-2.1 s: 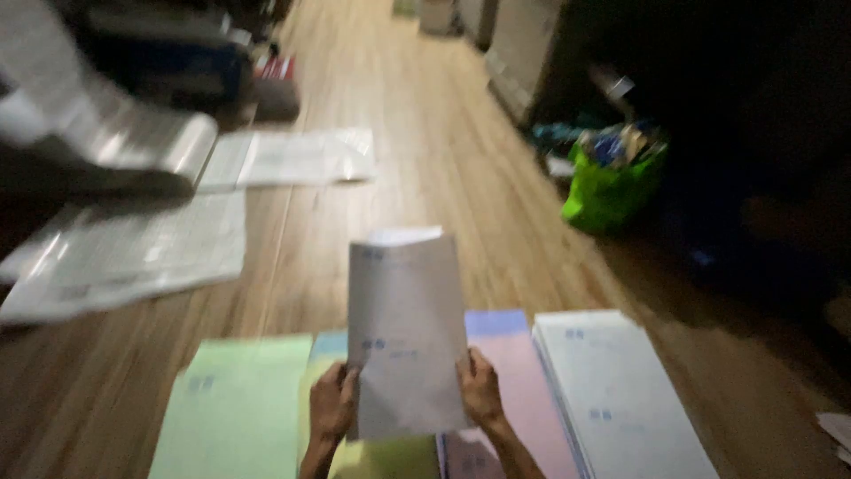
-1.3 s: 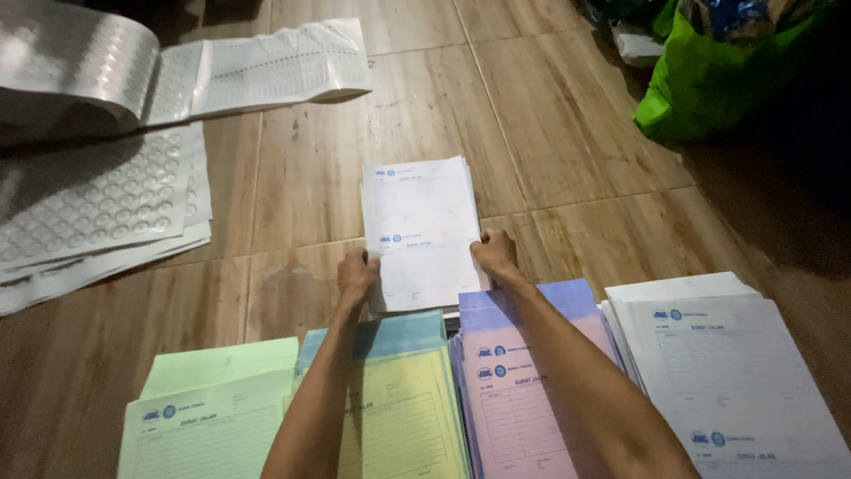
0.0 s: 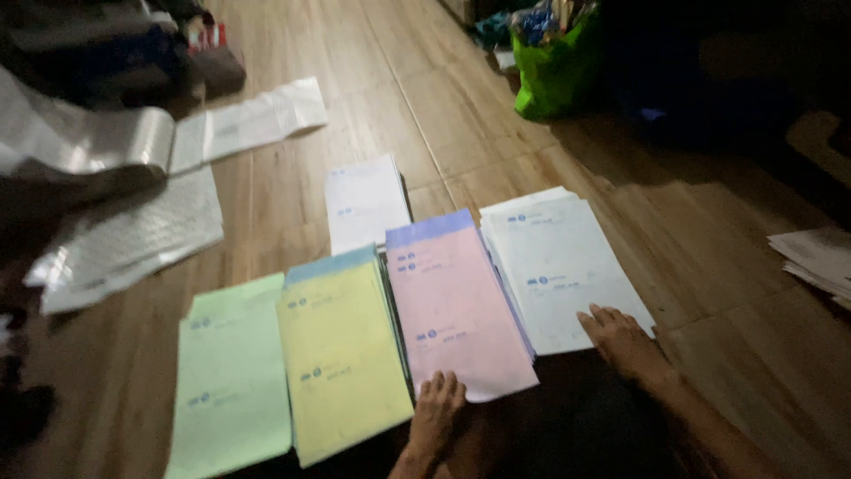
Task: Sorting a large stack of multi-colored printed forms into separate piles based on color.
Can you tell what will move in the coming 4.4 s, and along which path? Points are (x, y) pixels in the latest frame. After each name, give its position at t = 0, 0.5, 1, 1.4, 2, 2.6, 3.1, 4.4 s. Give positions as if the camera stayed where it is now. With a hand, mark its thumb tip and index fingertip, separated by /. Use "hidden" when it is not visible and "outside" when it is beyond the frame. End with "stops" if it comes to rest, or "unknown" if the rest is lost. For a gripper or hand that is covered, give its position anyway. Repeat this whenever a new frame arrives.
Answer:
loose bundle of multi-colored forms with white top sheet: (569, 273) (570, 267) (563, 267) (567, 269) (468, 281) (460, 304) (460, 306) (346, 342)
left hand: (455, 396)/(457, 384) (455, 388)/(456, 385) (455, 389)/(457, 386) (456, 385)/(455, 387) (445, 394)/(443, 386) (434, 381)/(432, 387) (406, 389)/(392, 362) (314, 434)/(311, 437)
right hand: (599, 337)/(579, 312) (607, 332)/(602, 333) (610, 334)/(588, 313) (602, 333)/(591, 324) (454, 343)/(412, 343) (495, 373)/(494, 371) (476, 370)/(475, 373) (340, 445)/(360, 417)

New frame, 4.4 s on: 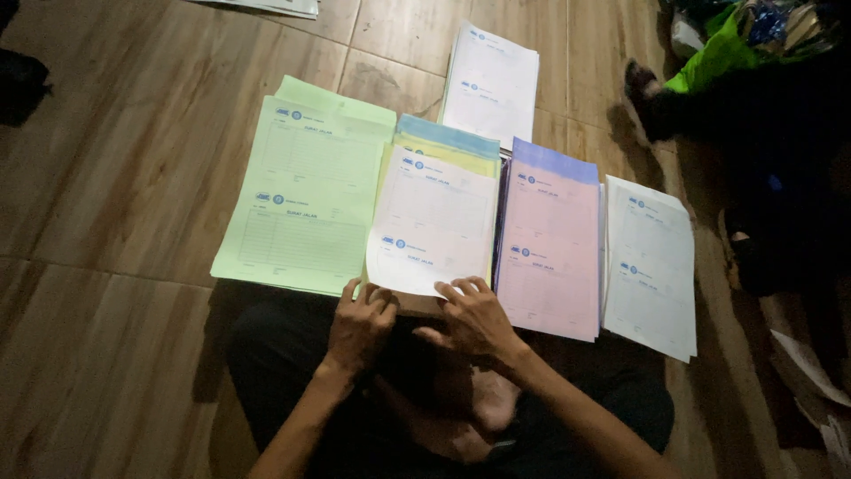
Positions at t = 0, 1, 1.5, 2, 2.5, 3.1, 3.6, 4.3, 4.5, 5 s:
loose bundle of multi-colored forms with white top sheet: (433, 229) (378, 152) (319, 198) (313, 201) (306, 211) (308, 204) (304, 207) (301, 214) stops
left hand: (393, 305)/(390, 307) (266, 294)/(270, 287) (265, 300)/(269, 300) (276, 289)/(273, 301) (269, 311)/(266, 314) (313, 272)/(275, 283) (308, 280)/(305, 283) (285, 290)/(272, 296) (288, 289)/(279, 294) (269, 289)/(263, 282)
right hand: (422, 329)/(446, 313) (370, 199)/(333, 181) (318, 274)/(331, 277) (297, 298)/(328, 283) (311, 286)/(321, 286) (327, 278)/(325, 281) (317, 292)/(312, 280) (303, 315)/(315, 293) (300, 320)/(318, 296) (313, 308)/(323, 307)

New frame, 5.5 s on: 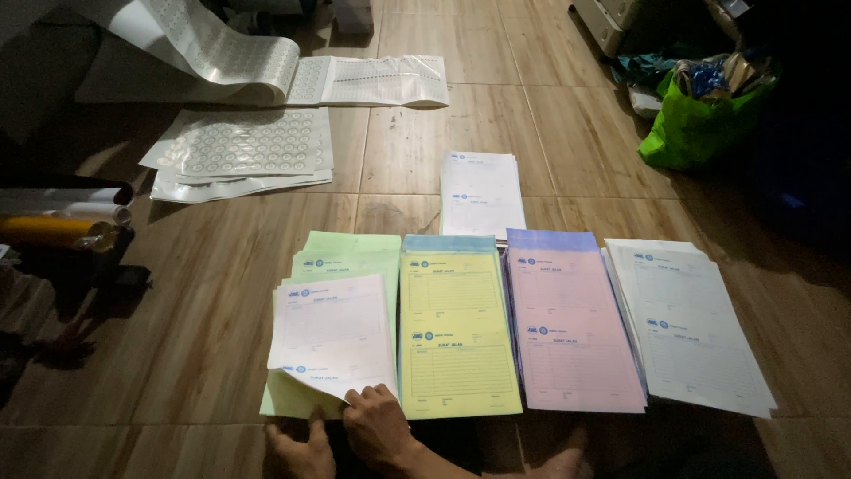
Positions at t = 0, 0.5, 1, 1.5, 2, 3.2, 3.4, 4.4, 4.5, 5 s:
loose bundle of multi-colored forms with white top sheet: (332, 342) (332, 338) (330, 336) (469, 313) (733, 197) (699, 325) (695, 323) (696, 322) (691, 315) (625, 278)
left hand: (318, 407)/(285, 409) (338, 398)/(295, 394) (374, 424)/(371, 417) (540, 477)/(530, 456) (653, 428)/(659, 409) (665, 394)/(682, 406) (672, 389)/(671, 395) (593, 406)/(588, 367) (565, 410)/(563, 381) (550, 396)/(549, 393)
right hand: (357, 416)/(360, 424) (348, 400)/(352, 403) (361, 390)/(375, 389) (522, 311)/(521, 292) (751, 261)/(762, 252) (715, 425)/(730, 405) (717, 424)/(727, 406) (711, 380)/(723, 383) (712, 379)/(714, 375) (621, 341)/(578, 321)

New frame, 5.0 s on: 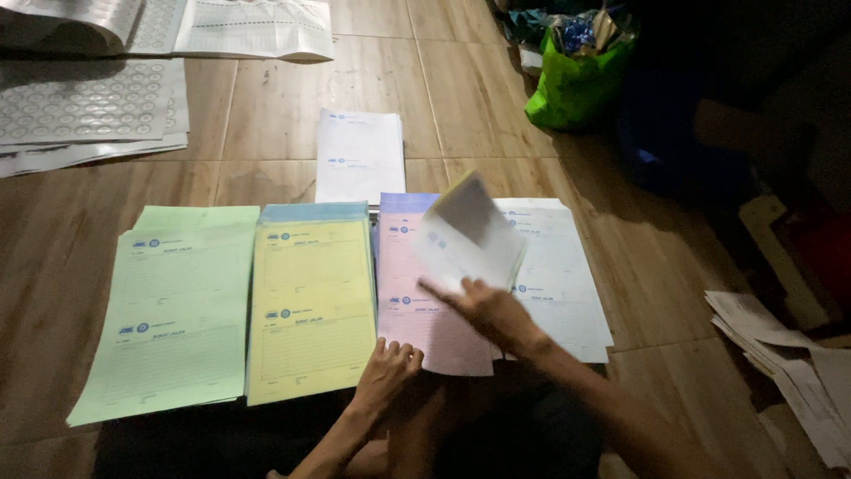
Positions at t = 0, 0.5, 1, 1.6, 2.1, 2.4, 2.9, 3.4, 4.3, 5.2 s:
loose bundle of multi-colored forms with white top sheet: (469, 237) (435, 283) (428, 275) (303, 282) (308, 292) (264, 279) (135, 257) (166, 308) (369, 242) (542, 278)
left hand: (411, 359)/(412, 357) (404, 351)/(404, 358) (285, 390)/(290, 368) (271, 397)/(274, 394) (236, 378)/(226, 349) (190, 413)/(166, 378) (146, 411)/(152, 411) (133, 411)/(140, 412) (453, 410)/(461, 385) (524, 346)/(520, 350)
right hand: (468, 300)/(423, 284) (455, 360)/(468, 359) (445, 293)/(428, 283) (296, 353)/(298, 344) (327, 342)/(326, 340) (270, 297)/(270, 289) (118, 338)/(140, 336) (161, 414)/(184, 383) (424, 225)/(423, 198) (565, 377)/(580, 358)

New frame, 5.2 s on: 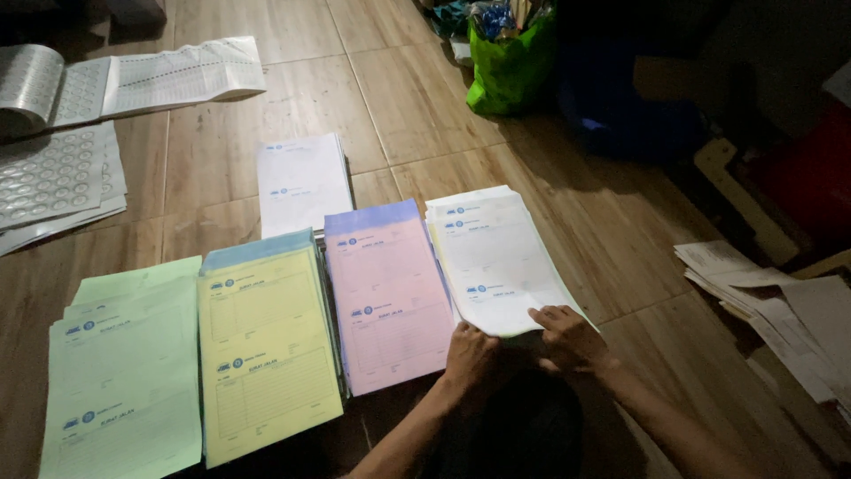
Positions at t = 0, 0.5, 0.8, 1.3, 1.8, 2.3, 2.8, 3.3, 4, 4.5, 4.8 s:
loose bundle of multi-colored forms with white top sheet: (501, 266) (511, 273) (509, 271) (505, 275) (511, 272) (518, 272) (514, 269) (509, 273) (505, 272) (413, 244) (393, 284)
left hand: (497, 339)/(494, 344) (486, 334)/(485, 340) (485, 338)/(491, 340) (455, 314)/(451, 309) (323, 412)/(329, 403) (369, 339)/(369, 341) (400, 382)/(404, 368) (402, 370)/(404, 349) (401, 370)/(398, 366) (383, 370)/(388, 366) (380, 368)/(384, 373)
right hand: (542, 362)/(553, 340) (529, 346)/(535, 341) (527, 362)/(535, 344) (541, 339)/(543, 334) (536, 342)/(532, 343) (527, 358)/(529, 342) (520, 341)/(523, 342) (530, 346)/(527, 338) (508, 317)/(525, 316) (412, 309)/(372, 296) (423, 341)/(429, 348)

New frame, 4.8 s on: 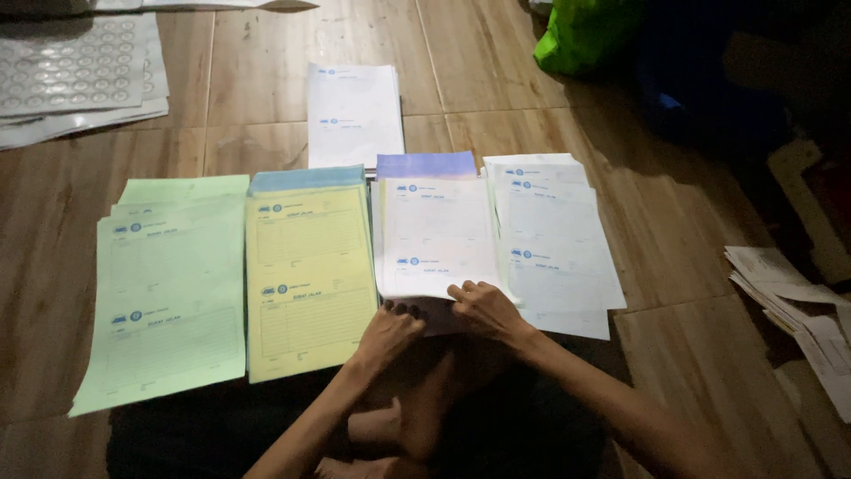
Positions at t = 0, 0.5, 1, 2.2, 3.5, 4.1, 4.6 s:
loose bundle of multi-colored forms with white top sheet: (437, 239) (437, 248) (352, 150) (304, 258) (147, 281) (132, 288) (150, 268)
left hand: (412, 322)/(415, 326) (341, 349)/(330, 307) (273, 375)/(282, 354) (281, 365)/(291, 334) (155, 387)/(163, 371) (101, 359)/(102, 371) (300, 395)/(306, 378)
right hand: (462, 302)/(467, 310) (474, 302)/(459, 296) (338, 208)/(322, 212) (310, 339)/(320, 333) (156, 351)/(173, 345) (125, 365)/(146, 363) (189, 292)/(199, 291)

